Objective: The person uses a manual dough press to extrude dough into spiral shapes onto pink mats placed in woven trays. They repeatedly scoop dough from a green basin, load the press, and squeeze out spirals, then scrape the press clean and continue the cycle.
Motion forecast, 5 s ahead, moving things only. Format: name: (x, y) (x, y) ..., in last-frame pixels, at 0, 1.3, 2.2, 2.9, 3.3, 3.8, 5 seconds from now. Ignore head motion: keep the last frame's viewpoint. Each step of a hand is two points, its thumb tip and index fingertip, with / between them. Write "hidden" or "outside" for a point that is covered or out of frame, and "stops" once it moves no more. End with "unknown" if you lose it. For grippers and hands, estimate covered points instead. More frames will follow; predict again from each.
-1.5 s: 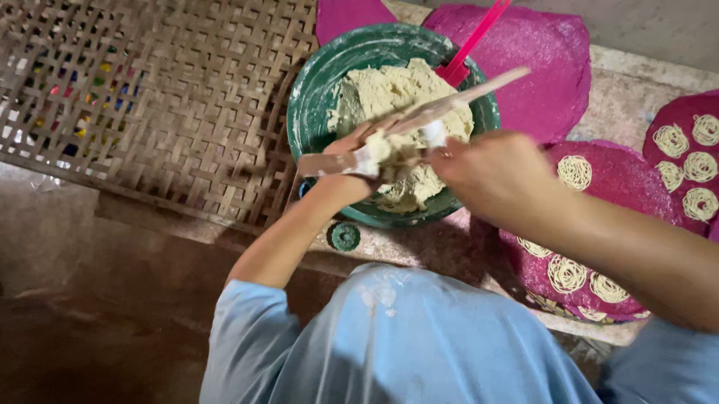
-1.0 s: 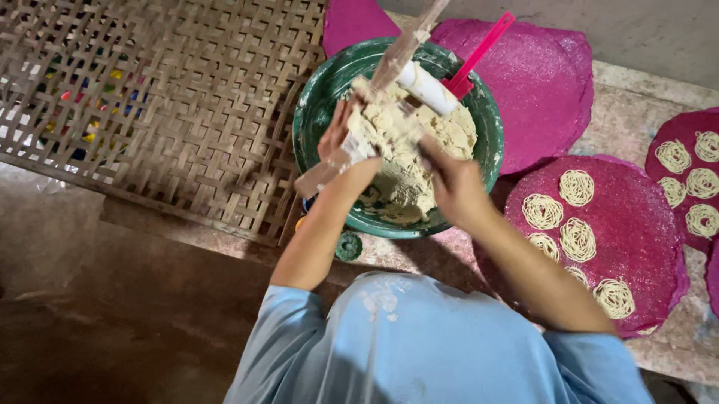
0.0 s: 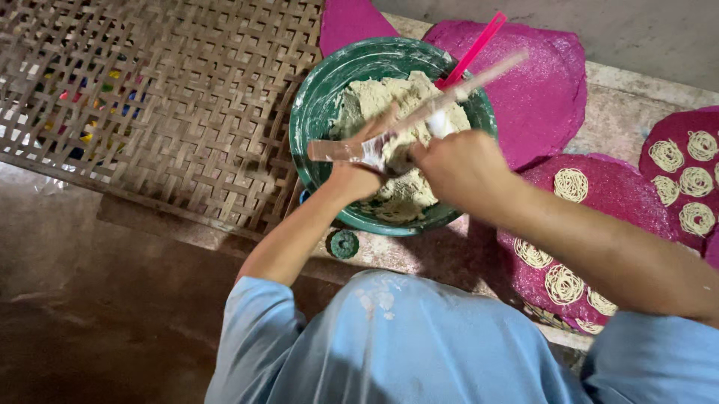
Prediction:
wooden dough press: (384, 146) (365, 120) (594, 267) (701, 310) outside outside (654, 272)
flat wooden spatula: (404, 159) (410, 123) (386, 188) stops
red and pink mats with dough spirals: (590, 241) (590, 241) (590, 241) (590, 241) (599, 240) (580, 238) (616, 249)
round woven bamboo tray: hidden hidden hidden hidden (579, 246) (569, 240) (606, 249)
left hand: (407, 161)/(403, 109) (376, 119)/(375, 82) (518, 279)/(524, 243) (637, 300)/(644, 261) (535, 283)/(521, 247) (539, 163)/(534, 158) (588, 195)/(615, 200)
right hand: (435, 165)/(433, 160) (434, 161)/(430, 140) (695, 305)/outside outside/(678, 336) outside outside (690, 313)/(657, 340)

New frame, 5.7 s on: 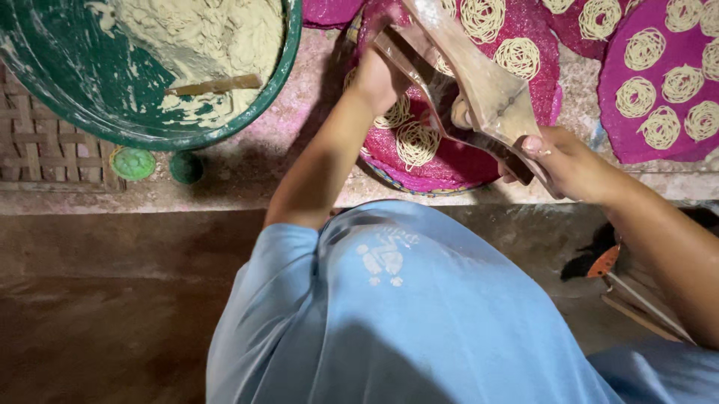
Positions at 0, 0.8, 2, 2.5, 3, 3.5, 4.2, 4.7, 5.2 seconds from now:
wooden dough press: (481, 99) (490, 129) (519, 62) (536, 55) (515, 137) (516, 135) (519, 112) (553, 101) (553, 101)
left hand: (398, 28)/(428, 31) (396, 32)/outside outside (460, 76)/(466, 42) (450, 33)/(497, 42) (453, 39)/(471, 71) (464, 35)/(491, 62) (455, 142)/(472, 103) outside/(532, 36)
right hand: (525, 142)/(507, 165) (557, 158)/(511, 178) (567, 99)/(561, 137) (579, 99)/(551, 121) (573, 168)/(541, 205) (563, 171)/(557, 208) (575, 163)/(563, 180) (598, 157)/(578, 180) (615, 139)/(596, 182)

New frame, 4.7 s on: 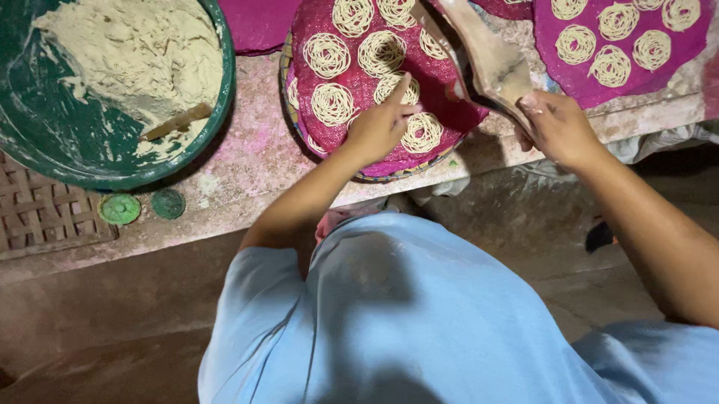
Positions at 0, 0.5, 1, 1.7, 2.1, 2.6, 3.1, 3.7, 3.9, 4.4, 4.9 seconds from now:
wooden dough press: (489, 65) (487, 61) (485, 34) (484, 18) outside (522, 102) (538, 91) stops
red and pink mats with dough spirals: (388, 79) (388, 79) (388, 79) (388, 79) (388, 79) (388, 79) (391, 69) (388, 71) (386, 73) (402, 57) (649, 38)
left hand: (399, 121)/(405, 81) outside/(421, 2) outside outside/(455, 1) (427, 68)/(425, 25) (296, 117)/(289, 103) (288, 76)/(278, 58) (295, 55)/(284, 51) (303, 61)/(293, 63) (329, 32)/(318, 33) outside
right hand: (526, 98)/(521, 127) (534, 76)/(536, 123) (528, 46)/(536, 86) (537, 35)/(536, 66) (572, 30)/(558, 53) (523, 124)/(548, 123) (504, 96)/(500, 85) (484, 53)/(497, 48) (489, 49)/(497, 50) (518, 32)/(526, 35) outside

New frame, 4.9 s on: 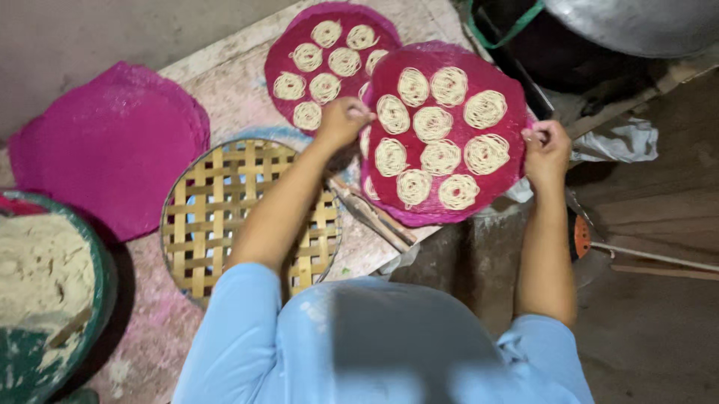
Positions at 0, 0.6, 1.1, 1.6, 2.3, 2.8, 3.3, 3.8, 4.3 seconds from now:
wooden dough press: (371, 213) (371, 213) (357, 214) (366, 215) (391, 209) (321, 210) outside outside outside
flat wooden spatula: (70, 328) (70, 328) (70, 328) (70, 328) (70, 328) (70, 328) (70, 328) (70, 328) (43, 356)
red and pink mats with dough spirals: (445, 135) (470, 134) (459, 140) stops
round pink mesh mat: (110, 146) (110, 146) (115, 151) (110, 142) (220, 178) (240, 217) stops
left hand: (379, 114)/(369, 112) (377, 112)/(374, 97) (126, 212)/(117, 180) (135, 192)/(114, 173) (248, 253)/(248, 236) (291, 282)/(263, 256) outside outside outside
right hand: (520, 123)/(528, 123) (551, 125)/(556, 114) (370, 254)/(377, 208) (378, 250)/(394, 224) (396, 259)/(413, 238) (343, 262)/(349, 246) outside/(163, 400) (11, 396)/outside outside

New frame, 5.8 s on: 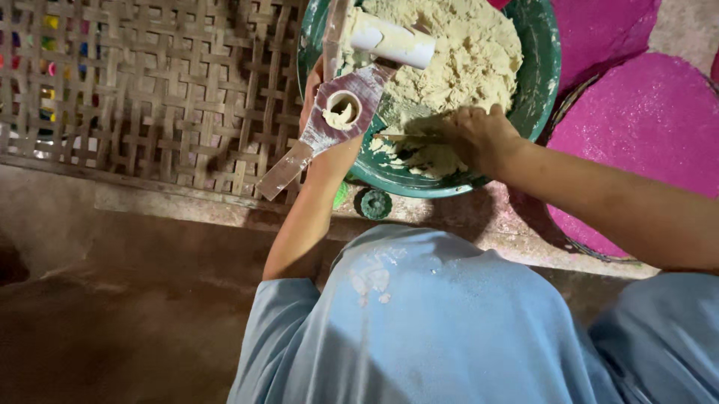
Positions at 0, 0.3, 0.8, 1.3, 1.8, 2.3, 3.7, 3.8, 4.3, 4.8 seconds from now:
wooden dough press: (346, 95) (353, 94) (351, 97) (350, 96) (341, 91) (338, 86) (339, 94) (336, 93) (417, 115) (406, 81)
flat wooden spatula: (413, 138) (438, 117) (454, 162) (453, 148) (462, 143) (462, 143) (420, 156) (420, 159) (449, 148) (454, 113)
left hand: (373, 87)/(359, 67) (378, 84)/(360, 60) (374, 86)/(348, 54) (374, 84)/(336, 47) (369, 84)/(347, 59) (371, 81)/(362, 63) (366, 90)/(354, 68) (364, 91)/(354, 71) (427, 138)/(434, 98) (426, 124)/(423, 73)
right hand: (462, 155)/(448, 119) (480, 136)/(463, 115) (498, 190)/(488, 176) (496, 172)/(492, 163) (457, 61)/(464, 6) (404, 50)/(398, 16) (461, 181)/(461, 176) (458, 173)/(449, 169) (491, 152)/(483, 139) (520, 137)/(505, 103)

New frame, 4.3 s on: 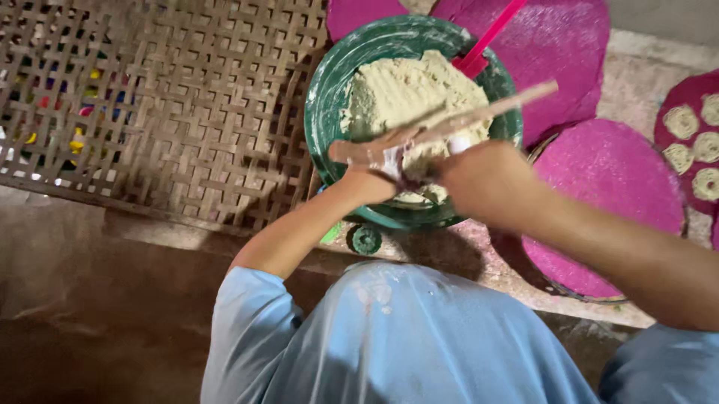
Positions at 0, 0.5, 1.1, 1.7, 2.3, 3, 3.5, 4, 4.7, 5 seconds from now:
wooden dough press: (402, 155) (393, 127) (354, 106) (368, 97) (398, 146) (351, 111) (346, 84) (642, 274) outside (713, 277)
flat wooden spatula: (425, 174) (415, 132) (435, 112) (414, 121) (412, 158) (422, 119) (420, 169) (392, 173) stops
left hand: (410, 174)/(416, 142) (409, 162)/(407, 122) (373, 125)/(364, 93) (392, 109)/(365, 50) (402, 160)/(401, 115) (374, 128)/(349, 85) (372, 122)/(367, 107) (547, 270)/(570, 239) (700, 296)/outside (655, 222)/(702, 192)
right hand: (463, 185)/(457, 175) (479, 167)/(466, 141) (472, 149)/(463, 124) (436, 153)/(436, 130) (449, 174)/(444, 165) (460, 161)/(458, 137) (456, 194)/(445, 175) outside outside outside/(684, 307)

